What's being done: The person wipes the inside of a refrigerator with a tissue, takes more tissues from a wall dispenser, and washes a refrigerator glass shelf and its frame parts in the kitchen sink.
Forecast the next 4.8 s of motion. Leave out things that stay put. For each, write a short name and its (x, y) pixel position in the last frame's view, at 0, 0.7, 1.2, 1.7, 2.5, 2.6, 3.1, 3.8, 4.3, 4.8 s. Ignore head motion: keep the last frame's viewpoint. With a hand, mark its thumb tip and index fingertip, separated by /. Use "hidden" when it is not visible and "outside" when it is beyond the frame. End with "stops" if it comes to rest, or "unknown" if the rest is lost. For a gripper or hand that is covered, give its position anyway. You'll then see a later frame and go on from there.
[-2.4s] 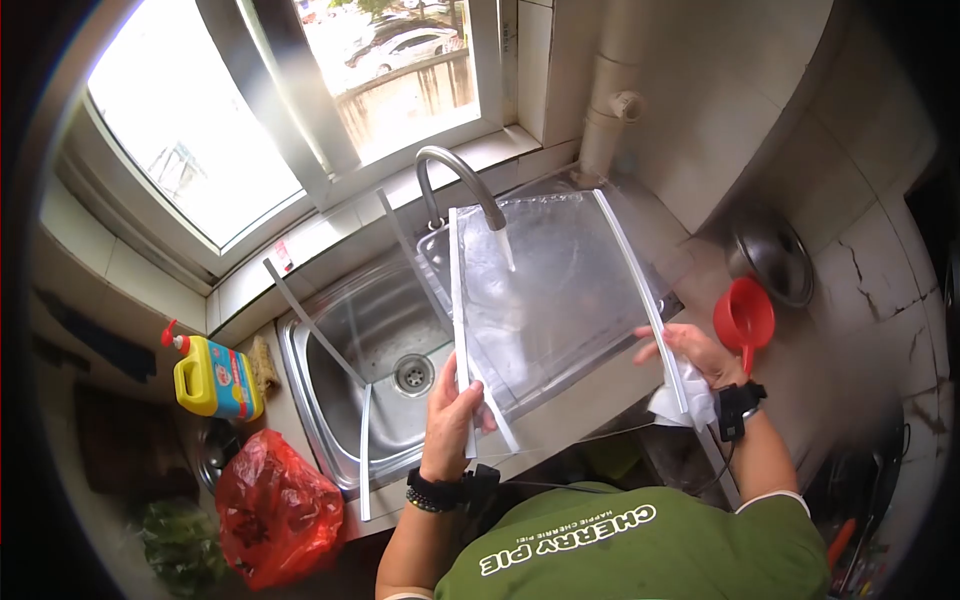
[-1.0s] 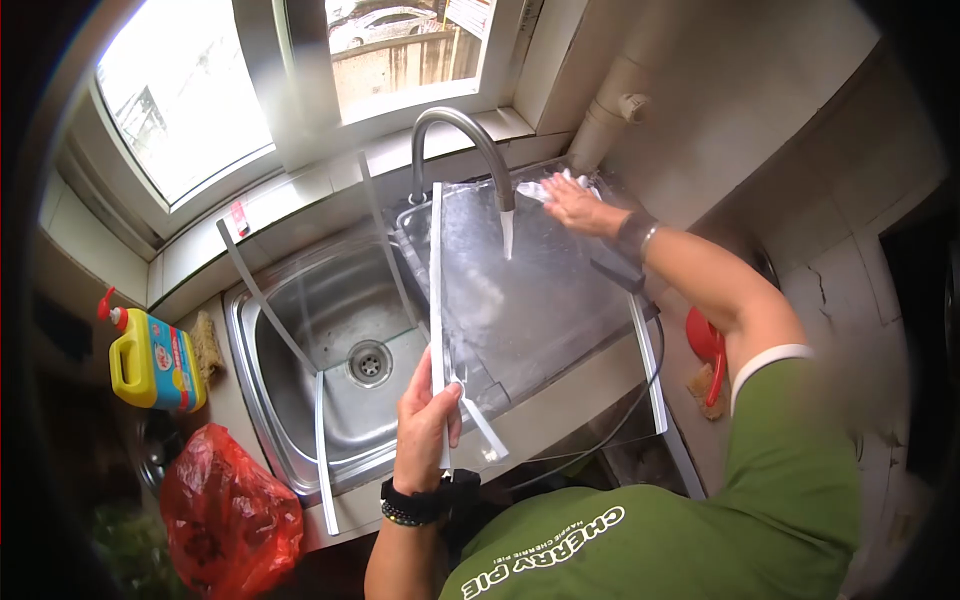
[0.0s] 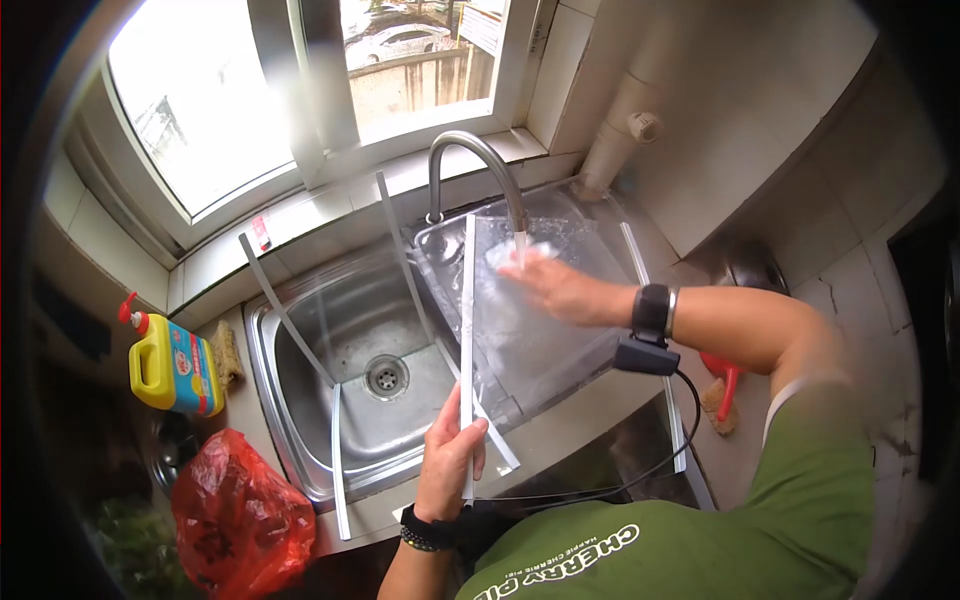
glass shelf with white edge trim: (564, 336) (575, 336) (582, 336) (577, 333) (586, 340) (585, 344) (584, 340) stops
crumpled white tissue: (513, 256) (485, 290) (606, 245) (542, 244) (530, 395) (582, 381) (606, 303) (497, 332) (585, 290) (611, 296)
left hand: (486, 429)/(473, 384) (502, 396)/(488, 358) (499, 393)/(486, 358) (502, 393)/(486, 357) (488, 373)/(495, 355) (493, 379)/(494, 358) (494, 382)/(491, 356) (493, 381)/(492, 356) (492, 387)/(478, 361) (418, 236)/(394, 228)
right hand: (524, 299)/(503, 273) (499, 319)/(482, 297) (606, 267)/(600, 250) (541, 261)/(525, 244) (573, 443)/(543, 421) (622, 426)/(596, 403) (630, 342)/(607, 318) (526, 376)/(490, 346) (618, 319)/(596, 302) (648, 326)/(624, 309)

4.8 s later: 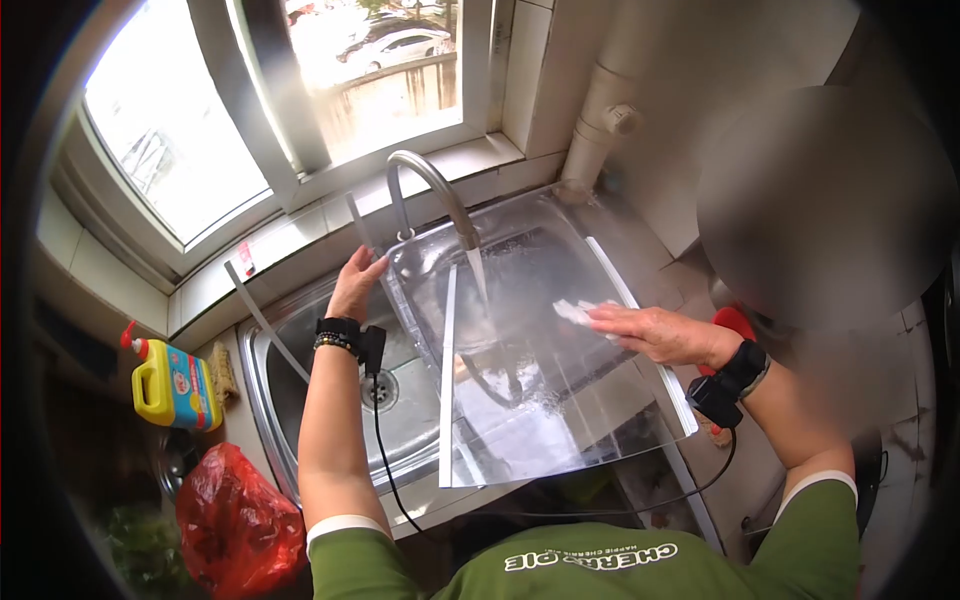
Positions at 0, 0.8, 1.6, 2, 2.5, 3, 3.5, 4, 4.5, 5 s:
glass shelf with white edge trim: (547, 354) (535, 358) (539, 354) (540, 354) (521, 339) (550, 340) (580, 337) (569, 338) (543, 328) (544, 321)
crumpled white tissue: (576, 312) (481, 348) (489, 348) (480, 341) (447, 278) (560, 348) (595, 352) (530, 330) (474, 305) (577, 274)
left hand: (384, 256)/(367, 248) (443, 442)/(416, 394) (402, 267)/(386, 248) (399, 298)/(368, 275) (514, 490)/(489, 437) (544, 462)/(531, 444) (556, 454)/(546, 441) (546, 455)/(537, 445) (552, 459)/(542, 437) (558, 459)/(544, 438)
right hand: (619, 343)/(591, 325) (527, 376)/(490, 366) (532, 379)/(496, 367) (522, 372)/(493, 355) (452, 305)/(445, 288) (595, 376)/(577, 357) (628, 381)/(615, 358) (558, 364)/(535, 340) (504, 330)/(479, 309) (592, 312)/(579, 287)

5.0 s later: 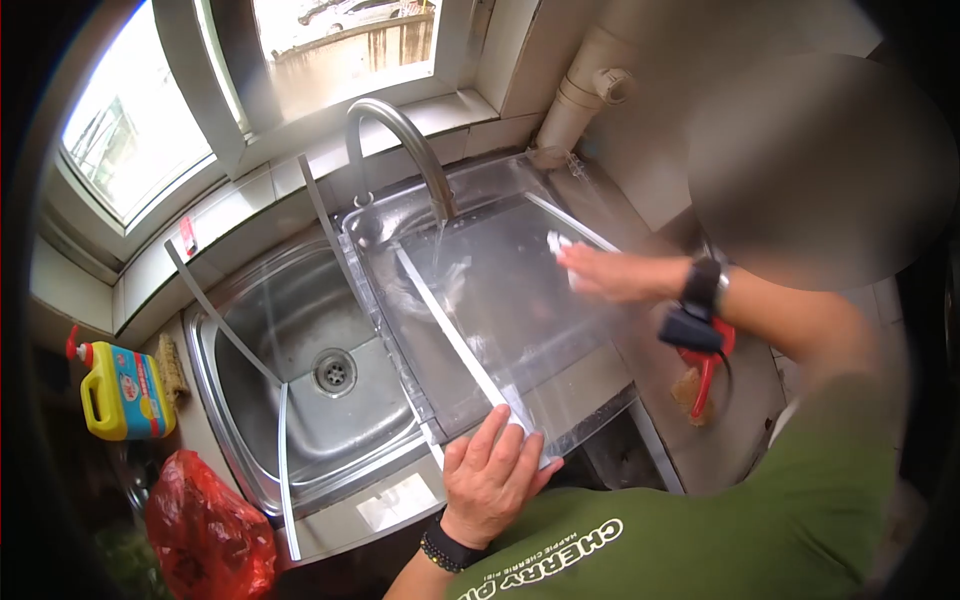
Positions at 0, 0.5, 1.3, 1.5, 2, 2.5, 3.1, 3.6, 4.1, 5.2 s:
glass shelf with white edge trim: (533, 304) (528, 325) (555, 325) (585, 331) (606, 333) (607, 337) (606, 330) (613, 308) (621, 238) (711, 114)
crumpled white tissue: (559, 247) (413, 285) (509, 390) (631, 292) (576, 382) (534, 368) (623, 325) hidden hidden hidden
left hand: (550, 459)/(536, 439) (548, 459)/(523, 450) (548, 458)/(528, 447) (556, 451)/(542, 443) (550, 447)/(545, 400) (551, 448)/(519, 392) (574, 441)/(594, 404) (567, 377)/(587, 360) (430, 403)/(440, 360) (412, 276)/(403, 224)
right hand: (576, 290)/(560, 262) (444, 315)/(416, 293) (568, 424)/(529, 401) (654, 323)/(636, 306) (609, 414)/(586, 397) (575, 402)/(537, 384) (657, 360)/(632, 343) (673, 285)/(679, 245) (683, 119)/(678, 115) unknown

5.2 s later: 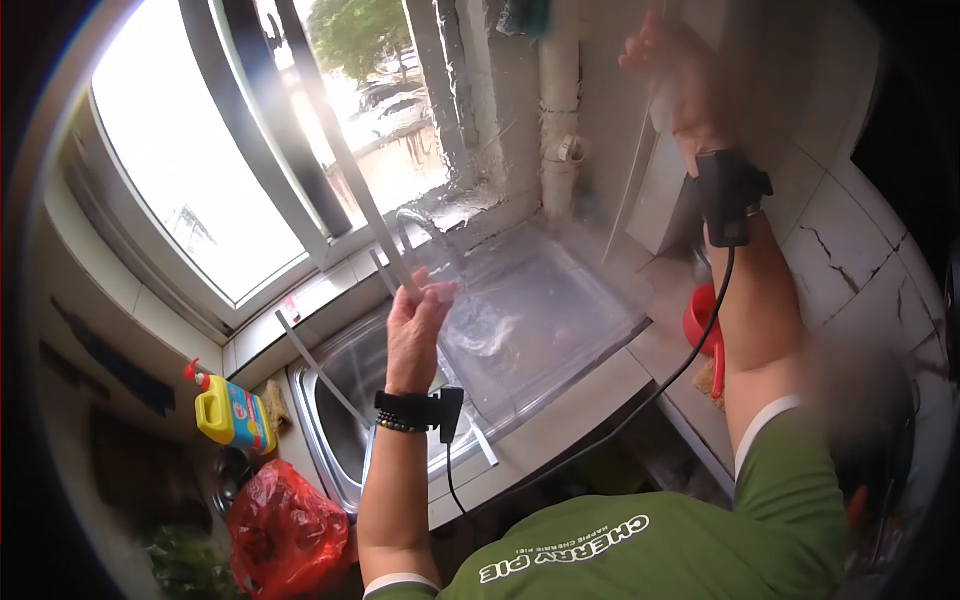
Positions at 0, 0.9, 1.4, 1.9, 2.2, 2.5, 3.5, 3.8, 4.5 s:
glass shelf with white edge trim: (507, 172) (530, 319) (481, 334) (484, 319) (480, 321) (482, 315) (484, 322) (491, 318) (493, 325)
crumpled white tissue: hidden hidden hidden (563, 242) (455, 323) (468, 292) (556, 253) (555, 259) (524, 335)
left hand: (431, 291)/(427, 271) (409, 379)/(418, 371) (391, 394)/(395, 380) (397, 370)/(400, 355) (404, 375)/(406, 363) (411, 373)/(412, 362) (396, 375)/(401, 365) (400, 371)/(405, 362) (387, 370)/(391, 359)
right hand: (657, 20)/(650, 29) (621, 224)/(625, 227) (565, 275)/(573, 287) (557, 257)/(557, 251) (476, 339)/(452, 336) (469, 336)/(453, 312) (562, 296)/(551, 268) (570, 296)/(558, 272) (545, 388)/(525, 354)

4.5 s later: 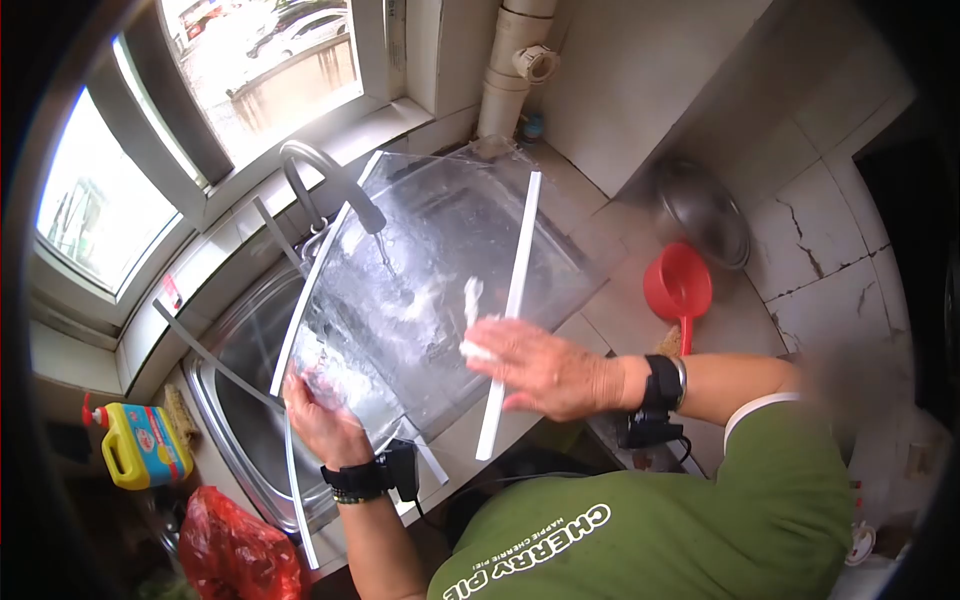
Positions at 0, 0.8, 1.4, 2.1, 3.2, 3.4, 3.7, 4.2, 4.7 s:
glass shelf with white edge trim: (420, 294) (424, 274) (423, 284) (432, 285) (437, 272) (434, 269) (435, 278) (429, 274) (408, 292)
crumpled white tissue: (474, 327) (429, 149) (340, 256) (395, 395) (377, 349) (417, 209) (438, 255) (421, 146) (513, 169)
left hand: (290, 375)/(292, 356) (340, 371)/(347, 356) (331, 372)/(348, 358) (309, 375)/(335, 354) (332, 369)/(344, 350) (331, 370)/(344, 351) (320, 370)/(336, 352) (318, 378)/(331, 362) (303, 404)/(312, 384)
right hand: (507, 398)/(478, 357) (427, 178)/(419, 154) (375, 286)/(345, 265) (444, 422)/(403, 403) (418, 382)/(376, 362) (439, 249)/(413, 222) (467, 312)/(431, 278) (420, 175)/(414, 153) (527, 186)/(518, 173)

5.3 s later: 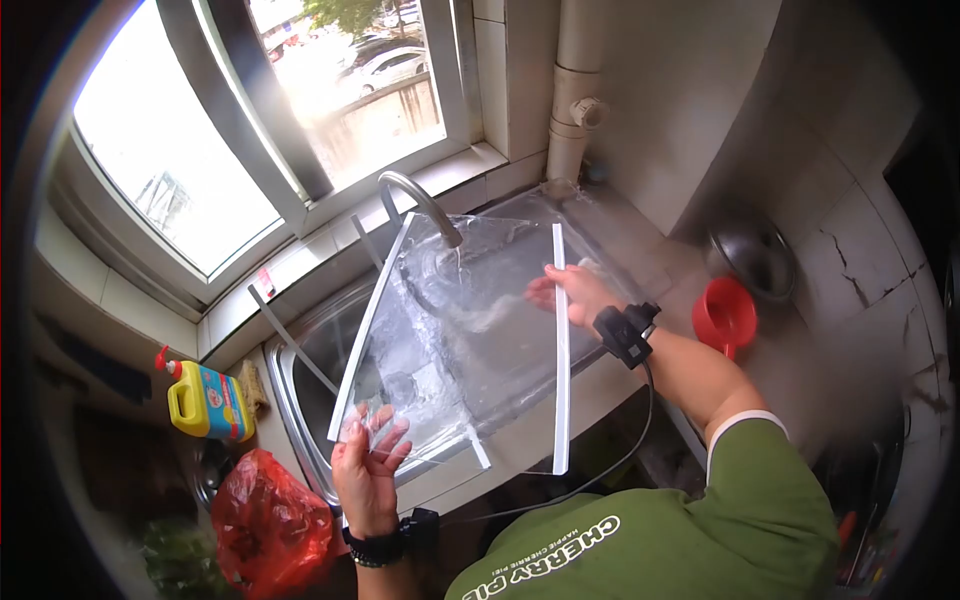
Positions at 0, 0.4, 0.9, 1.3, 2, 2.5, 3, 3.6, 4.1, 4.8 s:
glass shelf with white edge trim: (465, 333) (491, 350) (558, 277) (597, 220) (495, 280) (483, 344) (453, 429) (476, 401) (458, 374) (394, 363)
left hand: (354, 424)/(362, 407) (355, 442)/(368, 424) (426, 344)/(431, 329) (462, 286)/(453, 272) (357, 339)/(368, 335) (365, 419)/(374, 404) (379, 538)/(376, 513) (505, 521)/(487, 499) (381, 448)/(373, 420) (361, 461)/(338, 440)
right hand: (547, 266)/(546, 272) (587, 257)/(582, 263) (680, 228)/(679, 227) (717, 213)/(714, 215) (594, 217)/(589, 221) (556, 261)/(548, 267) (555, 333)/(533, 334) (560, 312)/(558, 312) (527, 274)/(525, 274) (454, 270)/(454, 255)

